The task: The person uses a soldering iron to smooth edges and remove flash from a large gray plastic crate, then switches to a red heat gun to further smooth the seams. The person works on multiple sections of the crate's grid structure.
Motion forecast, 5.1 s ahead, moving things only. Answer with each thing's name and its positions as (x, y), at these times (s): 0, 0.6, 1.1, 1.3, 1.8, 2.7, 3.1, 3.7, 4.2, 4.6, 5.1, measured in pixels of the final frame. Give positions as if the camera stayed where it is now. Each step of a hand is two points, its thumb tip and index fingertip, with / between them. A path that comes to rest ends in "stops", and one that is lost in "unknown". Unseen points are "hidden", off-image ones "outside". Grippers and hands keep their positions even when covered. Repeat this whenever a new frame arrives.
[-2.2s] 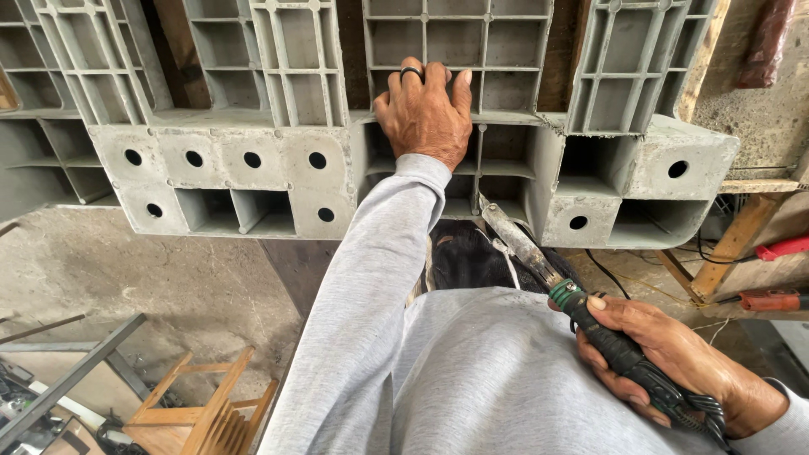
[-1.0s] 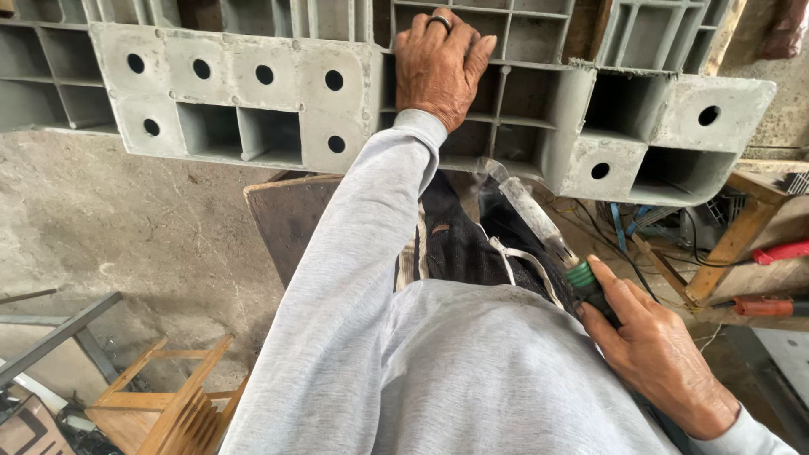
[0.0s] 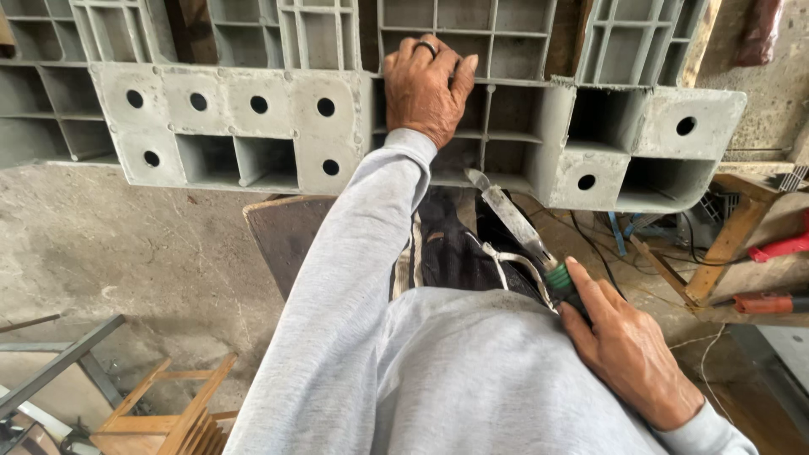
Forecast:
soldering iron with green and black taped handle: (561, 281) (570, 284) (590, 267) (589, 289) (566, 283) (576, 242) (574, 249) (568, 280) (560, 273) (556, 289) (556, 277)
left hand: (475, 54)/(456, 64) (465, 57)/(453, 64) (468, 54)/(455, 64) (470, 51)/(457, 61) (468, 48)/(457, 60) (459, 54)/(450, 64) (461, 49)/(451, 61) (466, 38)/(460, 42) (466, 42)/(460, 49) stops
right hand: (558, 306)/(572, 247) (596, 278)/(587, 310) (621, 262)/(604, 299) (611, 290)/(596, 319) (581, 286)/(559, 298) (608, 235)/(573, 268) (603, 240)/(606, 299) (562, 309)/(580, 252) (554, 301)/(571, 251) (555, 305)/(557, 277) (577, 284)/(556, 284)

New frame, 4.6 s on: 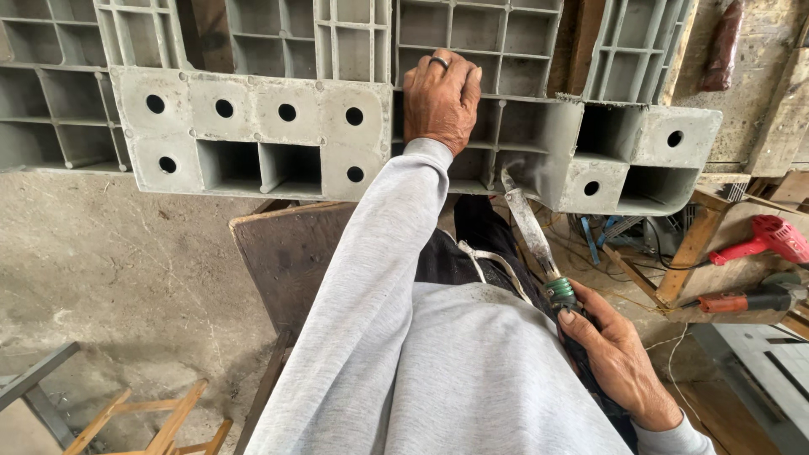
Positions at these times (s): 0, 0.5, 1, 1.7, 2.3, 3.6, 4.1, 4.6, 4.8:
soldering iron with green and black taped handle: (562, 296) (561, 284) (582, 243) (565, 273) (582, 256) (568, 275) (585, 301) outside outside
left hand: (480, 67)/(472, 73) (478, 70)/(471, 76) (471, 72)/(464, 79) (466, 70)/(460, 79) (464, 73)/(457, 81) (463, 68)/(458, 69) (461, 62)/(457, 63) (475, 41)/(463, 48) (585, 99)/(571, 121)
right hand: (564, 311)/(561, 285) (582, 291)/(560, 291) (613, 235)/(573, 254) (599, 270)/(552, 283) (620, 246)/(626, 295) (566, 302)/(575, 248) (586, 327)/(583, 287) (771, 339)/outside (793, 240)/outside

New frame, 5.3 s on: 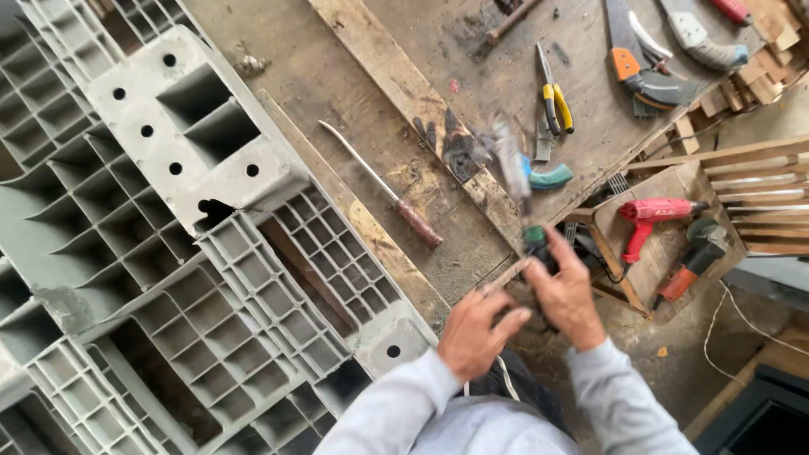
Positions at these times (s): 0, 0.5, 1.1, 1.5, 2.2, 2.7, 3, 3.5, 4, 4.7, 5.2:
soldering iron with green and black taped handle: (535, 239) (613, 51) (597, 16) outside outside stops
red heat gun: (652, 211) (652, 211) (652, 211) (652, 211) (633, 195) (602, 233) (593, 269) (769, 291) (639, 359) outside outside
left hand: (523, 315)/(511, 312) (586, 153)/(578, 154) (583, 127)/(574, 133) (574, 113)/(566, 118) (675, 220)/(668, 219) (604, 263)/(592, 258) (598, 316)/(587, 309) (531, 423)/(517, 405) outside outside outside/(428, 449)
right hand: (527, 262)/(539, 225) (616, 65)/(629, 30) (612, 26)/outside (645, 30)/outside (617, 215)/(641, 210) (607, 254)/(614, 253) (598, 299)/(606, 285) (728, 342)/(736, 330) (713, 419)/(709, 365) outside/(474, 442) outside

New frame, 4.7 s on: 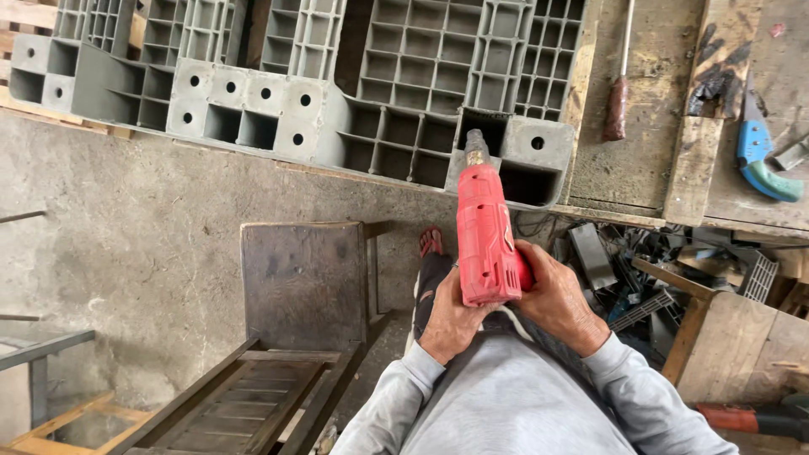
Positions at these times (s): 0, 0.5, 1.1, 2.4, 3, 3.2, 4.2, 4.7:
red heat gun: (485, 233) (458, 189) (465, 190) (436, 216) (459, 208) (462, 213) (452, 201) (463, 205)
left hand: (508, 301)/(493, 263) (484, 275)/(484, 214) (480, 283)/(492, 211) (435, 247)/(432, 226) (407, 147)/(396, 136) (405, 147)/(396, 138) (389, 140)/(388, 141) (390, 140)/(388, 142)
right hand: (498, 289)/(513, 243) (465, 264)/(479, 222) (462, 258)/(478, 222) (470, 278)/(473, 221) (485, 267)/(485, 226) (481, 276)/(483, 234) (484, 265)/(483, 236) (494, 267)/(489, 241)

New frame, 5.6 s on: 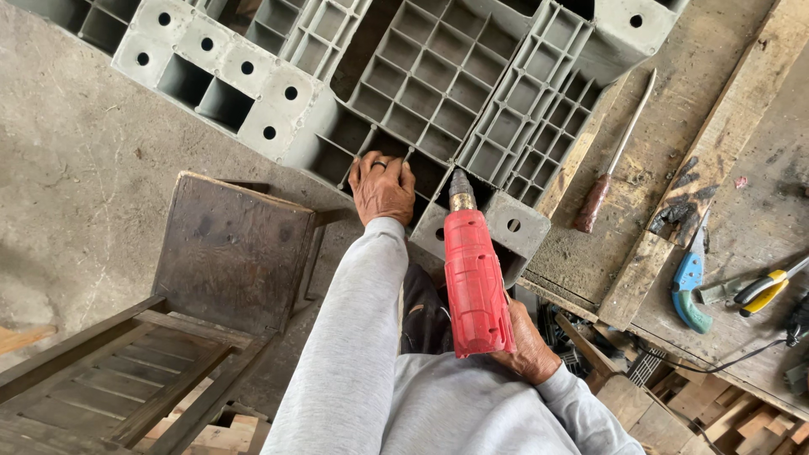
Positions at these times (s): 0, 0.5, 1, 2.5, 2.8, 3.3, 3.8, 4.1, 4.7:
red heat gun: (475, 279) (478, 278) (482, 278) (465, 272) (445, 266) (429, 244) (436, 247) (448, 263) (453, 265)
left hand: (405, 165)/(401, 164) (409, 168)/(404, 170) (411, 166)/(407, 166) (439, 170)/(426, 160) (443, 173)/(427, 158) (442, 202)/(448, 173) (440, 198)/(445, 174) (438, 196)/(443, 170) (433, 192)/(435, 170)
right hand: (466, 330)/(467, 301) (470, 330)/(473, 301) (475, 335)/(477, 320) (442, 314)/(451, 296) (417, 306)/(451, 272) (390, 278)/(429, 267) (399, 284)/(432, 272) (425, 313)/(460, 282) (438, 320)/(468, 287)

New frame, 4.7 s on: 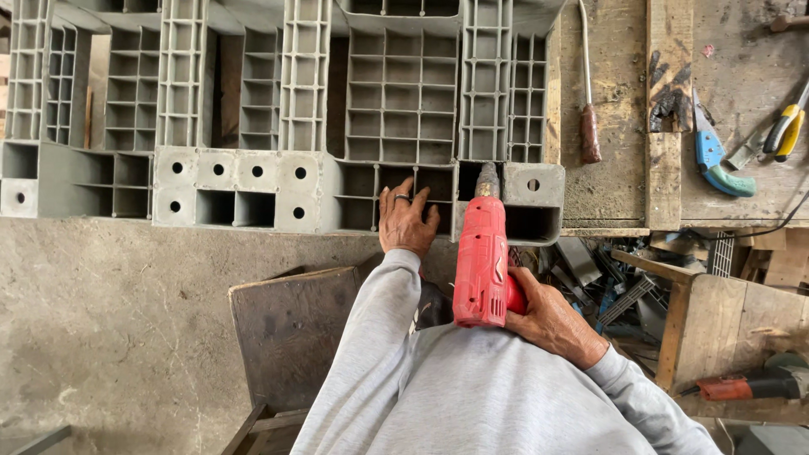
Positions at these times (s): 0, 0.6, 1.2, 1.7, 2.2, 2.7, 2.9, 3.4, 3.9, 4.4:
red heat gun: (483, 259) (478, 256) (477, 251) (472, 249) stops
right hand: (495, 312)/(506, 271) (485, 309)/(500, 269) (483, 305)/(500, 268) (476, 304)/(492, 269) (473, 302)/(490, 267) stops

